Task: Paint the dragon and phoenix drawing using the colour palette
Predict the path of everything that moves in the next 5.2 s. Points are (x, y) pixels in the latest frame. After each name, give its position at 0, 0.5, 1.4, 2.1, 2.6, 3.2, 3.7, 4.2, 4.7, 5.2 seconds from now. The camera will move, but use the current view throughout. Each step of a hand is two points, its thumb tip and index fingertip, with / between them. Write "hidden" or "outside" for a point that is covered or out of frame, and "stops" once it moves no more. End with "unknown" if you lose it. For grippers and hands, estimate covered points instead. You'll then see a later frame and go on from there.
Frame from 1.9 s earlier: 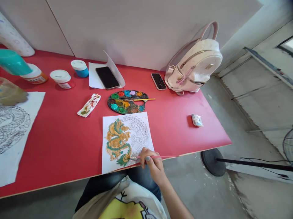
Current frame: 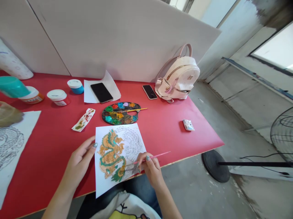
pink paintbrush: (152, 157) (163, 146) (153, 145) (149, 128) (138, 115) (135, 117) (99, 122) (97, 122) (90, 123) (90, 128)
partly painted dragon and phoenix drawing: (120, 157) (116, 156) (115, 162) (113, 164) (115, 163) stops
left hand: (98, 143)/(98, 137) (94, 144)/(87, 137) (88, 151)/(92, 140) (91, 147)/(94, 142) (92, 147)/(96, 143) (92, 147)/(97, 143) (81, 142)/(80, 132) (82, 141)/(82, 132) (86, 140)/(81, 129) (85, 140)/(83, 130)
right hand: (147, 155)/(139, 166) (165, 143)/(158, 151) (149, 142)/(142, 147) (146, 125)/(142, 129) (136, 111)/(133, 117) (135, 114)/(132, 120) (102, 123)/(95, 127) (93, 123)/(88, 126) (91, 123)/(88, 128) (91, 128)/(85, 130)

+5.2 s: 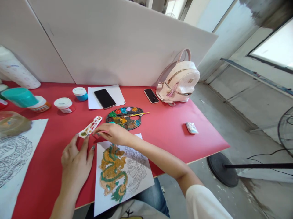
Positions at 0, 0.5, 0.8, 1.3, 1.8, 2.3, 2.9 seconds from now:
pink paintbrush: (96, 134) (96, 130) (100, 128) (100, 127) (100, 127) (103, 130) (108, 133)
right hand: (97, 134)/(92, 137) (96, 129)/(93, 131) (97, 129)/(94, 131) (94, 127)/(95, 130) (96, 130)/(93, 132) (99, 131)/(100, 133) (102, 134)/(100, 135)

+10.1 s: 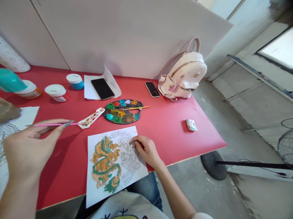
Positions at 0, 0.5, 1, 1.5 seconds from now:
pink paintbrush: (57, 125) (62, 122) (80, 139) (108, 166)
right hand: (137, 143)/(130, 143) (137, 143)/(130, 144) (139, 142)/(132, 142) (120, 158)/(113, 152)

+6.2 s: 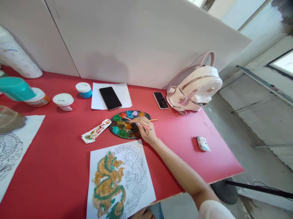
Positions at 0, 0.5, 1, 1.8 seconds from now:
pink paintbrush: (139, 124) (138, 123) (139, 124) (168, 171)
partly painted dragon and phoenix drawing: (120, 179) (120, 179) (120, 179) (121, 185)
right hand: (138, 122)/(130, 124) (139, 122)/(131, 124) (139, 123)/(131, 124) (163, 165)/(158, 170)

